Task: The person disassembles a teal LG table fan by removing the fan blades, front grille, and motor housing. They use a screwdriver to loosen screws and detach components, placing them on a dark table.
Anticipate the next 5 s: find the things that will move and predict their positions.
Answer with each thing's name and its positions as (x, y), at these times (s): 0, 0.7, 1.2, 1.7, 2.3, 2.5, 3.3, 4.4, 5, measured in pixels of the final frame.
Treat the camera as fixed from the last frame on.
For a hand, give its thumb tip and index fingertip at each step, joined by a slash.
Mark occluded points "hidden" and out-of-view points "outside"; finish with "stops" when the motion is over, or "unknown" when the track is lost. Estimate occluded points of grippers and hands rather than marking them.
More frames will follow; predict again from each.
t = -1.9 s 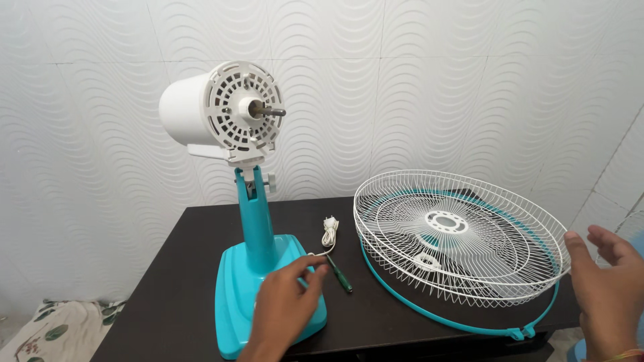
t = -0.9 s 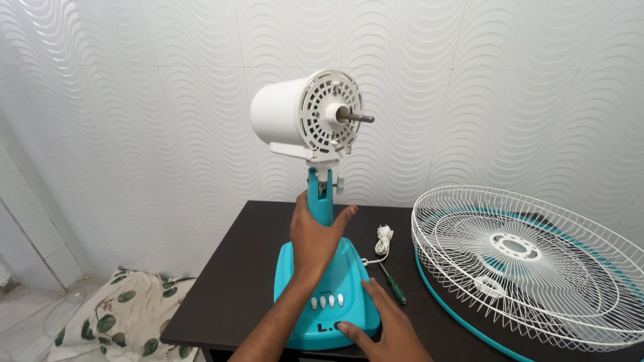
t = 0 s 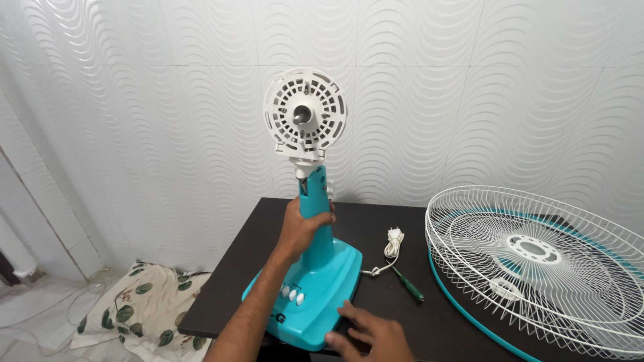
teal table fan body with white motor: (314, 199) (312, 197) (311, 198) (312, 198) (320, 203) (321, 203) (324, 208) stops
green screwdriver: (408, 284) (400, 273) (407, 277) (397, 272) (396, 276) (393, 279) stops
left hand: (330, 218)/(330, 210) (330, 214)/(331, 207) (330, 217)/(333, 208) (335, 214)/(333, 211) (346, 214)/(335, 219) (347, 216)/(337, 218) (261, 247)/(241, 240) (234, 256)/(226, 277) (229, 267)/(222, 290)
right hand: (332, 336)/(341, 310) (398, 281)/(402, 270) (402, 272)/(410, 277) (393, 269)/(395, 266) (390, 271)/(391, 274) (387, 274)/(389, 280) (388, 271)/(389, 280) (386, 276)/(383, 270) (385, 276)/(384, 273)

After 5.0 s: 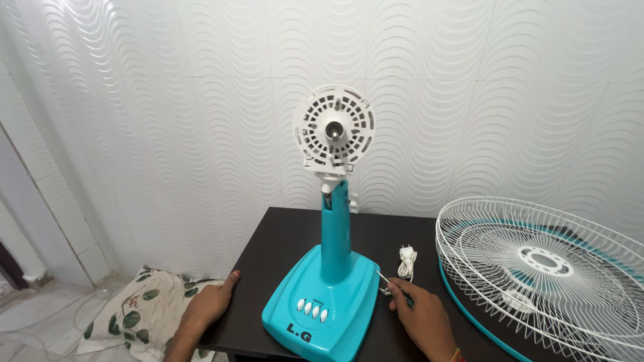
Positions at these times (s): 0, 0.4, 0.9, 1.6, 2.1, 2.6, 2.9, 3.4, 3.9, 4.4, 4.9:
teal table fan body with white motor: (335, 214) (335, 214) (335, 214) (335, 214) (335, 214) (335, 214) (330, 215) (323, 212) (312, 208) (305, 240) (314, 254)
green screwdriver: (399, 292) (401, 297) (404, 298) (400, 290) (400, 284) (411, 239) (439, 224) (467, 139) (476, 160) (463, 269) (448, 348)
left hand: (235, 272)/(227, 295) (230, 279)/(223, 301) (226, 283)/(216, 304) (228, 283)/(212, 308) (231, 279)/(212, 293) (324, 204)/(294, 160) (363, 222)/(320, 192) (342, 229)/(326, 218) (309, 233)/(311, 206) (279, 261)/(308, 240) (278, 261)/(311, 254)
right hand: (391, 286)/(391, 282) (392, 289)/(391, 288) (393, 291)/(393, 289) (391, 291)/(394, 276) (391, 291)/(392, 275) (395, 243)/(402, 228) (425, 220)/(426, 208) (429, 148)/(433, 119) (399, 224)/(440, 124) (386, 298)/(440, 230) (360, 337)/(425, 285)

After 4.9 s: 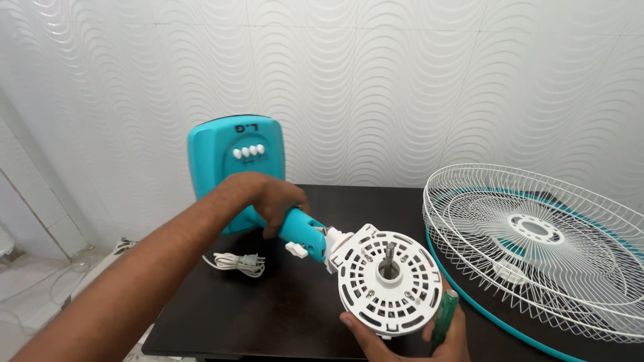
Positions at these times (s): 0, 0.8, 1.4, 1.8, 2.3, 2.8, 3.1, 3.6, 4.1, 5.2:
teal table fan body with white motor: (300, 229) (309, 227) (315, 230) (309, 219) (309, 224) (310, 226) (312, 226) (309, 223) (316, 219) (330, 214)
green screwdriver: (443, 323) (444, 317) (449, 312) (448, 314) (445, 310) (444, 311) (447, 313) (448, 310) (432, 333) (480, 228)
left hand: (262, 237)/(298, 229) (270, 235)/(313, 221) (288, 247)/(329, 216) (362, 341)/(388, 206) (395, 346)/(396, 234) (393, 345)/(393, 238) (395, 349)/(397, 239) (393, 334)/(407, 244) (385, 355)/(394, 251) (390, 341)/(358, 234)
right hand: (350, 315)/(418, 259) (357, 320)/(422, 258) (367, 324)/(422, 272) (370, 325)/(424, 272) (366, 326)/(420, 268) (370, 327)/(422, 272) (374, 330)/(424, 277) (376, 322)/(426, 278) (377, 326)/(426, 286) (448, 228)/(448, 227)

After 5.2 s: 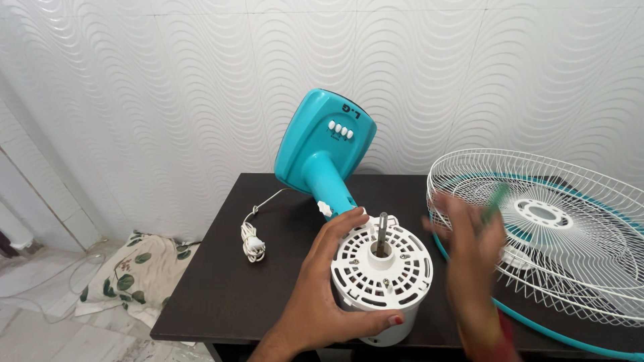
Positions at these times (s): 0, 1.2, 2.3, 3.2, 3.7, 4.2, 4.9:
teal table fan body with white motor: (335, 198) (356, 195) (347, 197) (345, 201) (345, 205) stops
green screwdriver: (490, 211) (416, 129) (423, 125) (432, 123) (439, 108) (436, 91) (471, 30)
left hand: (397, 323)/(364, 217) (410, 316)/(336, 232) (376, 286)/(274, 256) (353, 279)/(253, 253) (341, 292)/(269, 264) (320, 294)/(254, 271) (267, 319)/(205, 268)
right hand: (457, 211)/(457, 210) (389, 124)/(405, 132) (387, 112)/(409, 125) (395, 107)/(418, 125) (396, 96)/(424, 117) (388, 84)/(423, 106) (402, 53)/(455, 54)

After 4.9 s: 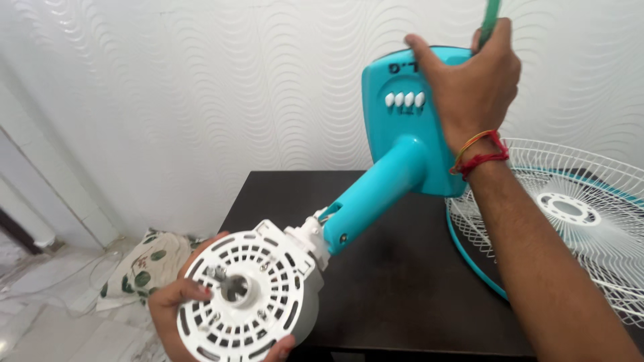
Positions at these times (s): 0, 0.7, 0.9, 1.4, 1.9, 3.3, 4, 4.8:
teal table fan body with white motor: (354, 209) (351, 216) (362, 217) (364, 210) (376, 203) (384, 208) stops
green screwdriver: (489, 22) (455, 91) (453, 95) (460, 100) (452, 106) (424, 225) (407, 240) (393, 249)
left hand: (280, 327)/(217, 275) (320, 311)/(245, 283) (344, 307)/(268, 281) (361, 295)/(281, 268) (405, 295)/(320, 266) (355, 198)/(376, 185) (397, 191)/(430, 181) (400, 226)/(434, 222)
right hand: (415, 50)/(472, 49) (410, 82)/(440, 107) (422, 83)/(439, 109) (446, 93)/(446, 111) (451, 112)/(419, 122) (434, 231)/(459, 175) (419, 251)/(430, 190) (384, 276)/(415, 226)

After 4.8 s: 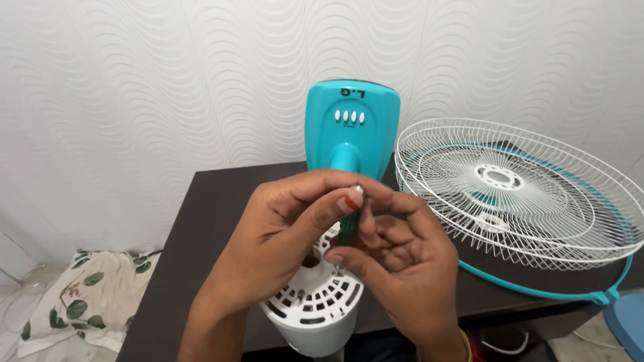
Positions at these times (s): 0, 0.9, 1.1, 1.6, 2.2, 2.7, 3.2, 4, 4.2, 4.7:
left hand: (351, 201)/(383, 193) (344, 207)/(370, 194) (345, 206)/(369, 194) (354, 208)/(378, 197) (346, 205)/(372, 195) (344, 205)/(368, 207) (347, 218)/(362, 223) (339, 203)/(386, 214) (343, 205)/(389, 223) (345, 212)/(376, 226)
right hand: (344, 254)/(368, 201) (337, 256)/(347, 220) (339, 255)/(349, 220) (352, 256)/(360, 230) (355, 259)/(357, 216) (351, 204)/(351, 172) (356, 195)/(356, 185) (360, 188)/(364, 173) (362, 188)/(361, 178) (356, 190)/(358, 175)

